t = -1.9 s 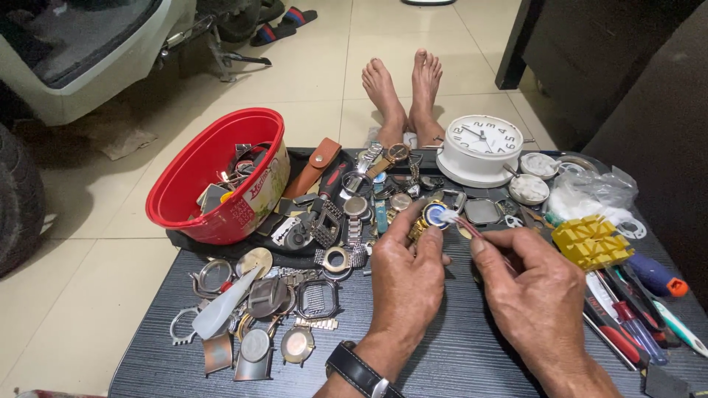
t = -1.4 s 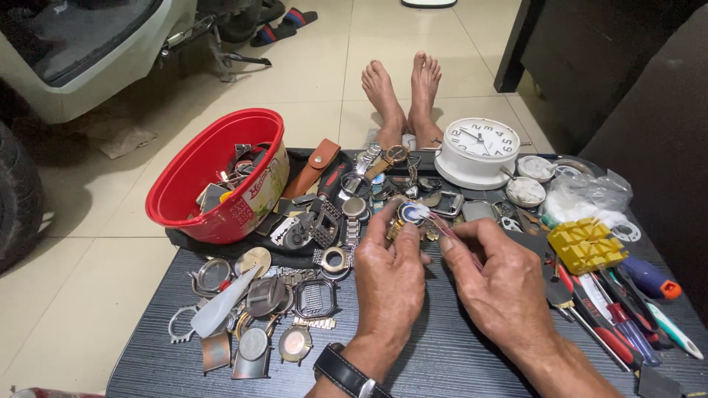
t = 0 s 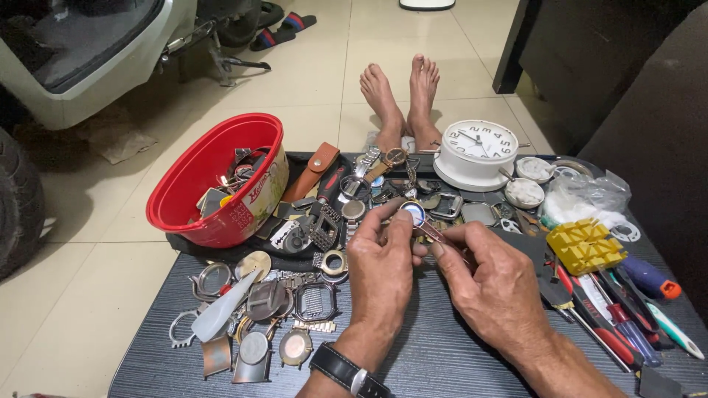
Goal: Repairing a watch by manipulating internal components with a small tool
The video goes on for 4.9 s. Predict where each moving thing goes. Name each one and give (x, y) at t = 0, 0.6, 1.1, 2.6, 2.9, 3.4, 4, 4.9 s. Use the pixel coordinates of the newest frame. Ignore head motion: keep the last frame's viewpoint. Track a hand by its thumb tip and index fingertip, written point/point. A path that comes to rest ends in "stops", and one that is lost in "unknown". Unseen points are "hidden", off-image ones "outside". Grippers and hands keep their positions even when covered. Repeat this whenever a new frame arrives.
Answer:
left hand: (408, 217)/(407, 204) (410, 229)/(405, 200) (409, 221)/(401, 199) (405, 216)/(410, 204) (409, 221)/(412, 206) (412, 227)/(413, 204) (416, 230)/(411, 202) (404, 222)/(407, 200)
right hand: (439, 255)/(442, 245) (442, 252)/(439, 248) (440, 237)/(445, 232) (445, 251)/(450, 239) (443, 251)/(442, 245) (445, 244)/(444, 239) (450, 243)/(450, 240) (442, 249)/(443, 248)

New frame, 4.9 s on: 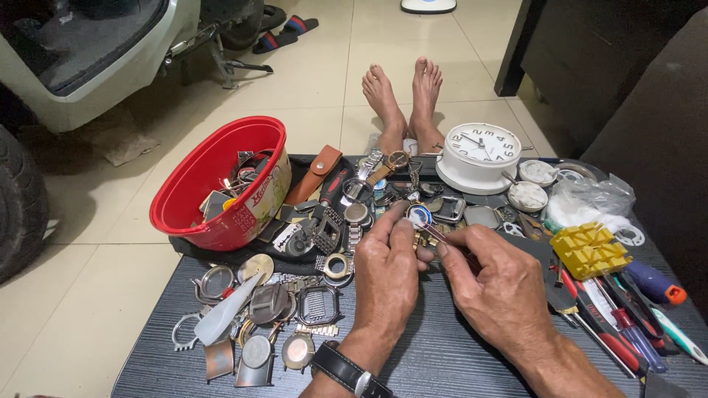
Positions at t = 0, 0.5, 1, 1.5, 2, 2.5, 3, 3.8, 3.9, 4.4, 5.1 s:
gold watch with blue dial: (418, 217) (422, 222) (429, 222) (431, 224) (423, 221) (421, 224) (425, 230) (418, 224) (416, 221) stops
reddish metal tweezers: (440, 237) (447, 244) (445, 239) (462, 228) (450, 237) (458, 243) (453, 245) (454, 245) (461, 243) (452, 245) (450, 241)
small white cotton wad: (416, 219) (416, 221) (416, 224) (439, 210) (426, 221) (421, 224) (423, 229) (419, 225) (416, 223) (419, 225) (414, 221)
left hand: (406, 226)/(409, 203) (412, 225)/(417, 207) (418, 241)/(424, 209) (421, 239)/(425, 213) (422, 223)/(416, 211) (415, 225)/(414, 213) (417, 231)/(424, 222) (411, 223)/(413, 213) stops
right hand: (445, 253)/(446, 252) (445, 260)/(445, 246) (448, 253)/(445, 245) (467, 242)/(467, 239) (453, 251)/(454, 248) (460, 261)/(463, 247) (456, 263)/(454, 252) (455, 264)/(460, 246) (460, 259)/(463, 244) (451, 263)/(456, 249) (453, 261)/(457, 246)

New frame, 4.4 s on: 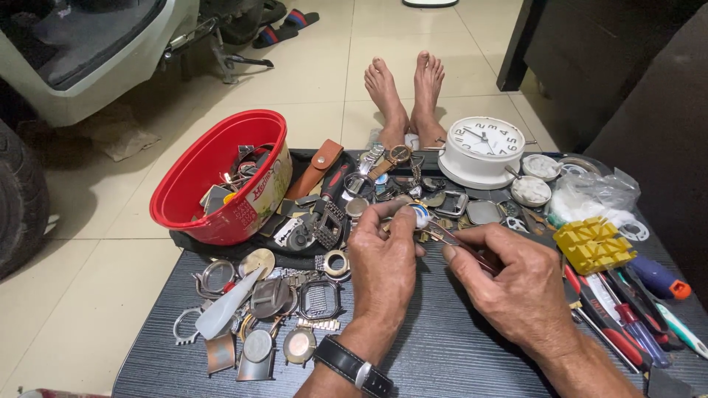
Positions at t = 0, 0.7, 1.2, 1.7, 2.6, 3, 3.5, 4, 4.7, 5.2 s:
reddish metal tweezers: (454, 240) (452, 235) (452, 239) (448, 236) (455, 239) (453, 242) (452, 234) (451, 236) (453, 235) (459, 223)
small white cotton wad: (420, 220) (416, 216) (426, 222) (425, 222) (419, 220) (423, 224) (426, 220) (428, 220) (426, 221) (437, 206)
left hand: (410, 215)/(412, 206) (409, 215)/(409, 206) (420, 221)/(423, 215) (417, 219)/(422, 212) (412, 218)/(409, 209) (417, 224)/(415, 216) (410, 224)/(416, 209) (421, 218)/(424, 214) (414, 220)/(423, 209) (426, 234)/(425, 208)
right hand: (453, 258)/(458, 244) (455, 256)/(459, 241) (452, 256)/(452, 243) (456, 253)/(450, 243) (457, 259)/(460, 243) (452, 260)/(455, 244) (457, 252)/(455, 243) (454, 253)/(453, 242) (457, 250)/(453, 242) (466, 239)/(464, 232)

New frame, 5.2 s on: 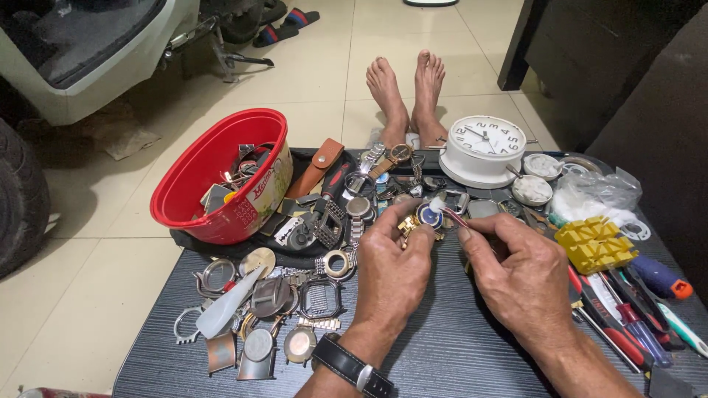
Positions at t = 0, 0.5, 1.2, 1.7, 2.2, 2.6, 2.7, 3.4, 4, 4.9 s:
reddish metal tweezers: (459, 222) (451, 229) (453, 227) (455, 227) (459, 225) (459, 220) (461, 221) (459, 222) (450, 234) (455, 227)
small white cotton wad: (437, 205) (427, 213) (427, 211) (432, 214) (436, 210) (435, 202) (438, 205) (438, 208) (428, 217) (431, 215)
left hand: (426, 233)/(426, 207) (424, 230)/(421, 200) (428, 233)/(426, 205) (421, 226)/(412, 200) (422, 229)/(420, 201) (426, 231)/(429, 204) (424, 230)/(422, 201) (421, 228)/(415, 199) (421, 215)/(422, 206) (419, 228)/(422, 207)
right hand: (467, 238)/(464, 231) (453, 245)/(450, 238) (457, 242)/(454, 234) (464, 248)/(462, 241) (465, 244)/(464, 236) (464, 235)/(464, 230) (468, 237)/(467, 232) (467, 241)/(466, 232) (455, 250)/(452, 242) (462, 244)/(459, 235)

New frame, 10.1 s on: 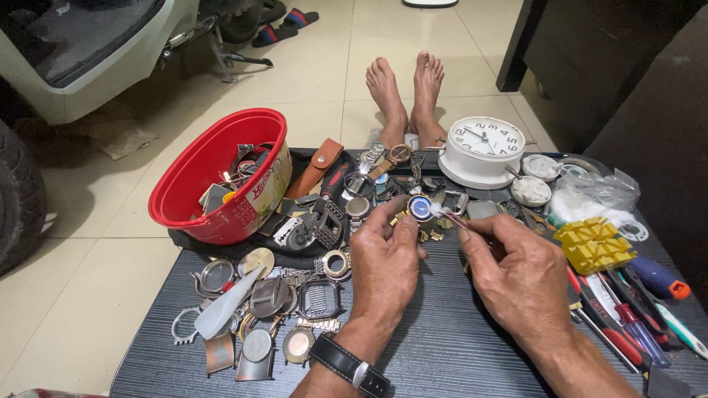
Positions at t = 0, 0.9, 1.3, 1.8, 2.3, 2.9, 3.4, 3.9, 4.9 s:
reddish metal tweezers: (457, 221) (447, 233) (449, 231) (456, 218) (452, 224) (461, 220) (454, 215) stops
left hand: (414, 223)/(410, 200) (417, 218)/(418, 205) (417, 217)/(421, 206) (418, 233)/(413, 200) (415, 227)/(408, 199) (418, 225)/(413, 201) (422, 228)/(416, 201) (418, 225)/(413, 200) (419, 213)/(426, 214)
right hand: (467, 239)/(464, 232) (454, 250)/(451, 237) (455, 247)/(450, 237) (467, 233)/(464, 230) (460, 240)/(459, 237) (469, 236)/(467, 231) (462, 230)/(460, 224) (465, 236)/(461, 229) (458, 237)/(457, 230)

